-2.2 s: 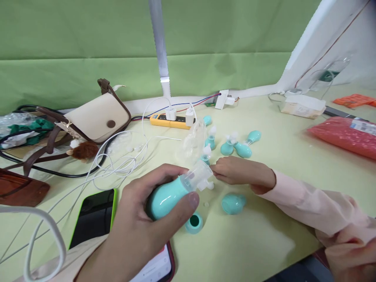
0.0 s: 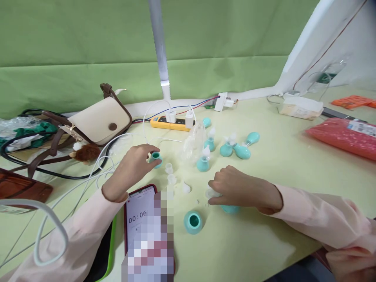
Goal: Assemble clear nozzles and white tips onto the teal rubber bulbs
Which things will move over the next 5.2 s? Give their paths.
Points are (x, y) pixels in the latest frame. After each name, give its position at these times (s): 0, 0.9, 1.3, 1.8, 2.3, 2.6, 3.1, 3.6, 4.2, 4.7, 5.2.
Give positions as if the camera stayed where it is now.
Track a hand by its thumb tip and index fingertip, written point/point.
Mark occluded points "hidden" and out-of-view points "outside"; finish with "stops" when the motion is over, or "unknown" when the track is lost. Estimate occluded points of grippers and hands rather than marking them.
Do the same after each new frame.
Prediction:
teal rubber bulb: (155, 161) (157, 164) (159, 168) stops
teal rubber bulb: (203, 164) (194, 178) (196, 249) (200, 249) (204, 249) (202, 249) (199, 236) (197, 225) (195, 215) (200, 243) (201, 247)
clear plastic nozzle: (206, 157) (207, 166) (208, 201) (213, 208) (214, 215) (211, 212) (208, 207) (205, 203) (202, 200) (205, 199) (205, 202)
white pointed tip: (207, 152) (218, 159) (210, 184) (214, 189) (219, 195) (216, 192) (212, 190) (209, 188) (206, 186) (207, 181) (207, 183)
small white cap: hidden hidden (215, 202) (220, 214) (225, 218) (222, 212) (219, 206) (215, 202) stops
left hand: (162, 158)/(160, 154) (190, 177)/(183, 156) (207, 195)/(213, 228) unknown
right hand: (211, 196)/(228, 197) (206, 165)/(212, 166) (222, 212)/(227, 189) (230, 220)/(227, 218) (227, 229)/(227, 224) (226, 223)/(226, 218) (223, 212)/(221, 207) (228, 210)/(220, 212) (221, 202)/(218, 208) (225, 210)/(225, 212) (224, 207)/(223, 209)

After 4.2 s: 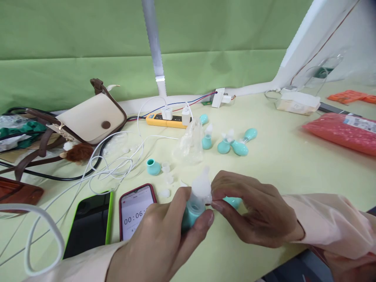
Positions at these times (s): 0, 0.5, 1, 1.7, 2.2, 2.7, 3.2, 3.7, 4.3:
teal rubber bulb: (192, 215) (196, 244) (197, 248) (183, 233) (171, 221) (158, 183) (187, 210) (189, 234) (175, 178)
clear plastic nozzle: (199, 200) (200, 199) (201, 202) (200, 194) (189, 177) (178, 169) (201, 201) (212, 224) (210, 182)
white pointed tip: (202, 186) (203, 180) (203, 183) (199, 171) (195, 160) (190, 159) (214, 193) (229, 213) (226, 174)
small white cap: (211, 202) (211, 200) (211, 203) (211, 198) (220, 182) hidden hidden hidden hidden
left hand: (198, 206)/(191, 199) (203, 209)/(198, 224) (205, 214)/(195, 229) unknown
right hand: (217, 203)/(214, 210) (221, 212)/(221, 215) (220, 210)/(219, 212) (218, 200)/(217, 206) (224, 184)/(224, 190) (200, 172)/(204, 179) (205, 217)/(200, 194) (219, 239)/(229, 242) (211, 179)/(224, 193)

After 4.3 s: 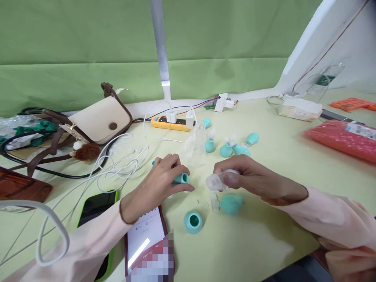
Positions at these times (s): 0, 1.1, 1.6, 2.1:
teal rubber bulb: (180, 179) (180, 184) (179, 193) (179, 193)
clear plastic nozzle: (214, 183) (210, 187) (223, 205) outside
white pointed tip: (230, 175) (220, 180) (239, 202) outside
left hand: (195, 188)/(188, 179) (181, 189)/(180, 182) unknown
right hand: (216, 179)/(227, 194) (206, 169)/(233, 180) (236, 194)/(248, 213) unknown

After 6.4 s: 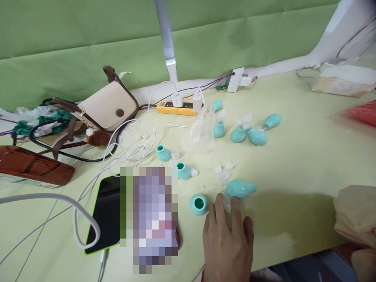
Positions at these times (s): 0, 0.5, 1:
left hand: (239, 216)/(236, 199) (237, 216)/(235, 199) (219, 216)/(231, 199)

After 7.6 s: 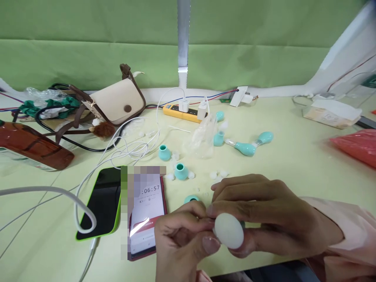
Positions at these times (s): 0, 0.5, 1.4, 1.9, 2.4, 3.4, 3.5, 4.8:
teal bulb with clear nozzle: (245, 235) (244, 226) (238, 232) (242, 235) (232, 228) (234, 171) (229, 164) (252, 255)
white pointed tip: (229, 230) (229, 234) (222, 204) (219, 204) (213, 191) (226, 136) (221, 135) (218, 262)
small white cap: hidden hidden (214, 219) (216, 221) (209, 213) (221, 221) hidden hidden
left hand: (230, 242)/(209, 233) (214, 236)/(208, 226) (207, 218)/(217, 224) (214, 224)/(214, 224) (206, 223)/(209, 218) (212, 226)/(225, 230) (217, 217)/(227, 211) (232, 250)/(222, 277)
right hand: (236, 258)/(207, 223) (239, 260)/(205, 219) (227, 233)/(231, 230) (224, 229)/(242, 230) (218, 214)/(228, 222) (223, 153)/(219, 157) (219, 152)/(219, 156) (247, 278)/(244, 266)

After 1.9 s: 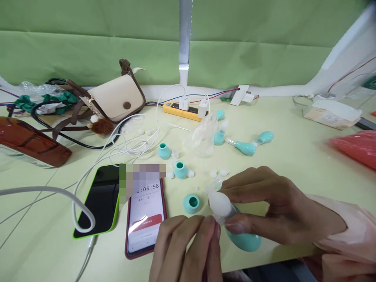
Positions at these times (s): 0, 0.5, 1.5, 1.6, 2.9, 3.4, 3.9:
teal bulb with clear nozzle: (243, 235) (234, 228) (235, 170) (230, 163) (252, 255) (246, 183) (220, 182)
white pointed tip: (220, 204) (214, 190) (228, 135) (223, 134) (218, 262) hidden hidden
small white cap: (217, 221) (209, 212) (221, 220) hidden hidden hidden hidden
teal rubber bulb: (192, 204) (192, 204) (192, 204) (192, 204) (192, 204) (192, 204) (195, 182)
left hand: (215, 224)/(215, 224) (206, 222)/(210, 218) (212, 225)/(226, 230) (216, 217)/(227, 211) (233, 250)/(222, 277) (206, 208)/(208, 205) (206, 204)/(206, 192)
right hand: (225, 229)/(243, 230) (220, 214)/(229, 222) (225, 151)/(220, 156) (220, 151)/(220, 155) (247, 278)/(244, 266) (236, 195)/(230, 190) (208, 186)/(211, 188)

